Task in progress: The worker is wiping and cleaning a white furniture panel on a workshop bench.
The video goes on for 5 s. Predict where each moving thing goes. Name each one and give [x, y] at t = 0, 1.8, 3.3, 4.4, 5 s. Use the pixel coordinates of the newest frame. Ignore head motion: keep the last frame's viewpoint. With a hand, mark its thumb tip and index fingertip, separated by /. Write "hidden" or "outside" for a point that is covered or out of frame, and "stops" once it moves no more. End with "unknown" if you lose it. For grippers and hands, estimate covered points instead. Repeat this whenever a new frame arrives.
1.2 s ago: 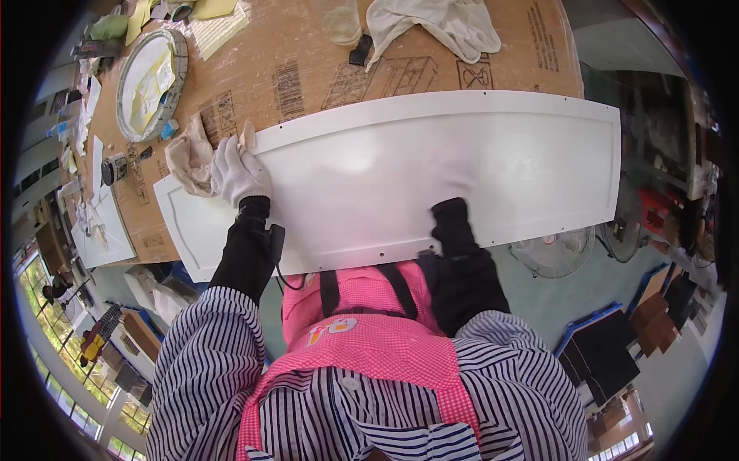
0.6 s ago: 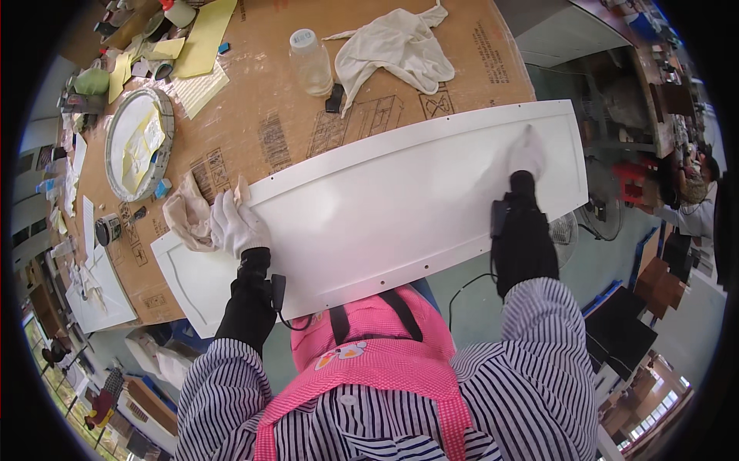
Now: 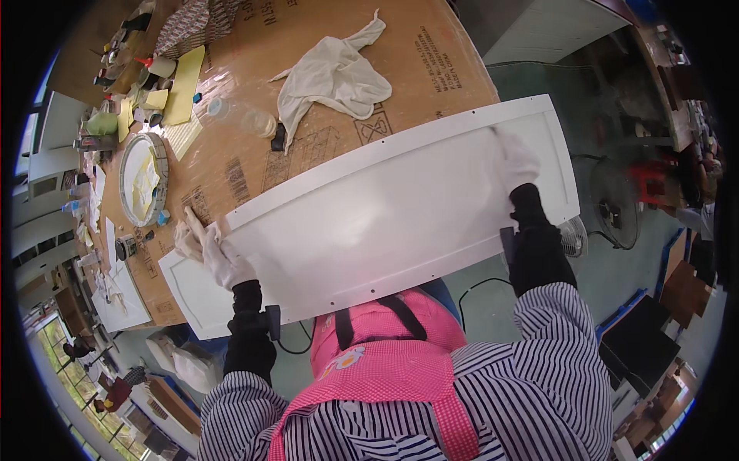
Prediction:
beige wiping rag: [191, 237] [241, 225] stops
small sandpaper piece: [494, 131] hidden [559, 94] hidden [549, 116]
left hand: [223, 241]/[215, 227] [312, 180]/[293, 173] [304, 181]/[289, 176] [295, 186]/[279, 179] [298, 184]/[280, 180]
right hand: [496, 147]/[496, 128] [435, 142]/[438, 111] [552, 95]/[553, 89] [576, 196]/[581, 188] [552, 127]/[552, 115]

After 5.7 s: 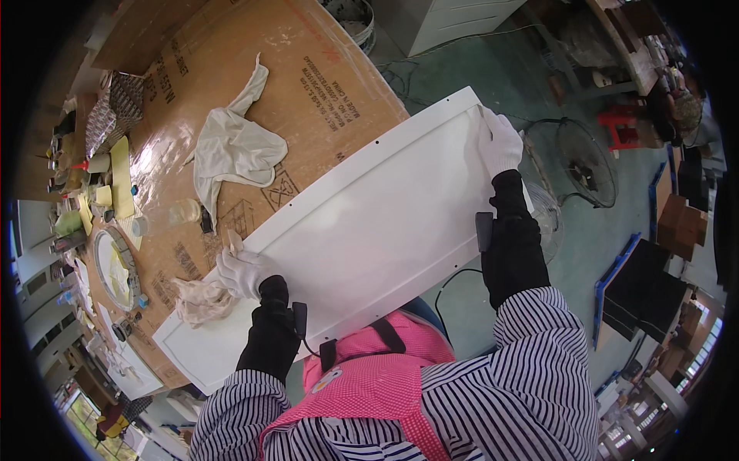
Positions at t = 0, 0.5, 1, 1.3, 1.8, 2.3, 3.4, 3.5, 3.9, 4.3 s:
small sandpaper piece: [480, 108] [465, 114] [474, 126] [465, 157] [447, 211] [428, 262] [472, 234] [459, 246] [523, 197] hidden
right hand: [488, 120]/[486, 106] [474, 127]/[470, 111] [480, 148]/[483, 135] [518, 222]/[521, 210] [455, 248]/[446, 225] [457, 264]/[443, 246] [479, 236]/[481, 231] [474, 240]/[477, 236] [525, 196]/[530, 195] [494, 230]/[498, 226]

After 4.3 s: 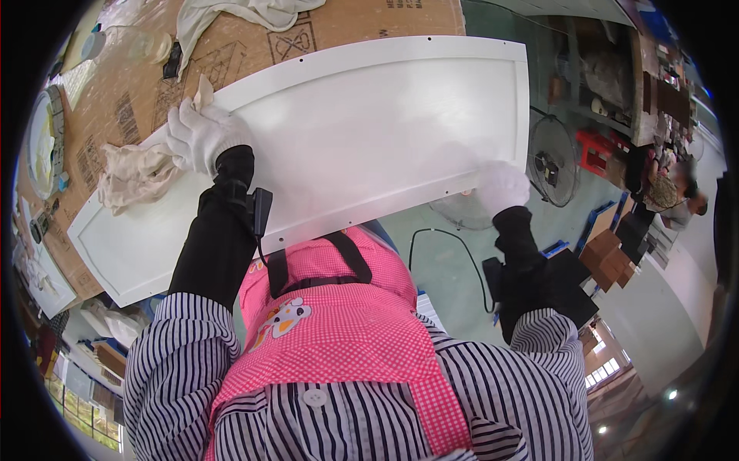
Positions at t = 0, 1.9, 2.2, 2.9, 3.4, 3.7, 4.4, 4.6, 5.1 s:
small sandpaper piece: hidden [421, 175] [515, 161] [463, 172] [466, 169] [414, 183] [480, 166] [448, 172] [343, 197]
right hand: [486, 175]/[488, 174] [425, 200]/[421, 174] [518, 166]/[519, 159] [457, 178]/[460, 185] [457, 178]/[459, 185] [410, 196]/[413, 198] [480, 169]/[480, 170] [415, 192]/[421, 194] [364, 193]/[349, 187]

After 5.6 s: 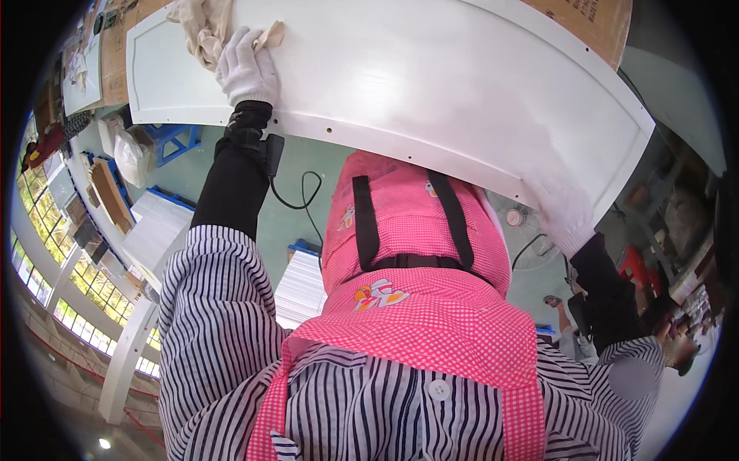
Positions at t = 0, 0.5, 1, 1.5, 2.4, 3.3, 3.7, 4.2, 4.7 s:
beige wiping rag: [208, 28] [212, 32] [216, 24] [212, 19] [211, 25] [211, 11] [178, 31] stops
small sandpaper piece: hidden hidden hidden hidden [397, 117] [410, 85] [371, 118] [366, 104] [249, 87]
left hand: [264, 45]/[259, 31] [266, 47]/[261, 31] [269, 42]/[266, 26] [260, 44]/[259, 28] [264, 44]/[260, 29] [214, 40]/[208, 27] [151, 59]/[146, 50] [158, 55]/[151, 49] [159, 54]/[153, 49]
right hand: [539, 196]/[520, 168] [435, 156]/[425, 140] [402, 144]/[395, 134] [592, 227]/[584, 205] [423, 127]/[417, 114] [414, 97]/[407, 82] [388, 133]/[368, 114] [371, 112]/[360, 95] [266, 92]/[262, 83]

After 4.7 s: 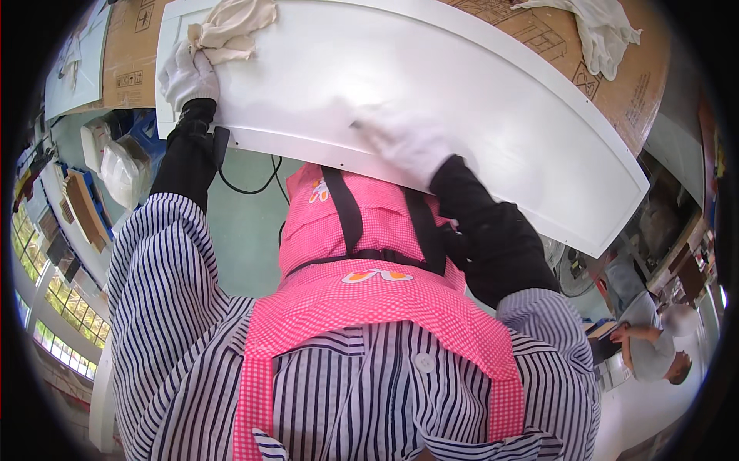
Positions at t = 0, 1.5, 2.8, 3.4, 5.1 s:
beige wiping rag: [233, 28] [218, 27] [238, 32] [244, 31] [211, 42]
small sandpaper piece: [357, 124] [476, 184] [345, 156] [441, 174] [403, 166]
left hand: [198, 51]/[190, 41] [185, 17]/[175, 4] [194, 15]/[186, 2] [201, 13]/outside [173, 24]/[164, 10]
right hand: [383, 136]/[373, 123] [476, 186]/[478, 184] [356, 160]/[373, 162] [438, 174]/[451, 179] [416, 183]/[411, 166]

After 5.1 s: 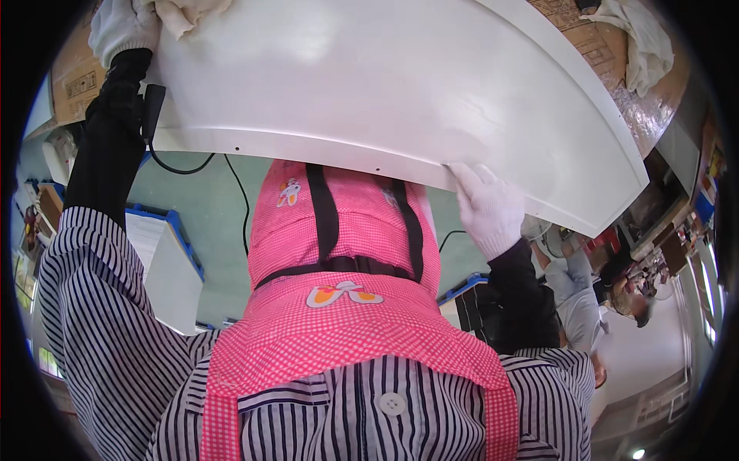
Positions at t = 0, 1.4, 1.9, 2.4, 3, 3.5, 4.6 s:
beige wiping rag: [188, 12] hidden [188, 13] [182, 26] [183, 26] [191, 27] [197, 26]
small sandpaper piece: [447, 166] [466, 172] [448, 166] [386, 151] [425, 161] [459, 170] [419, 156]
right hand: [462, 185]/[456, 166] [481, 192]/[475, 171] [472, 187]/[459, 167] [421, 168]/[404, 150] [445, 178]/[430, 159] [470, 184]/[458, 168] [424, 160]/[423, 153]

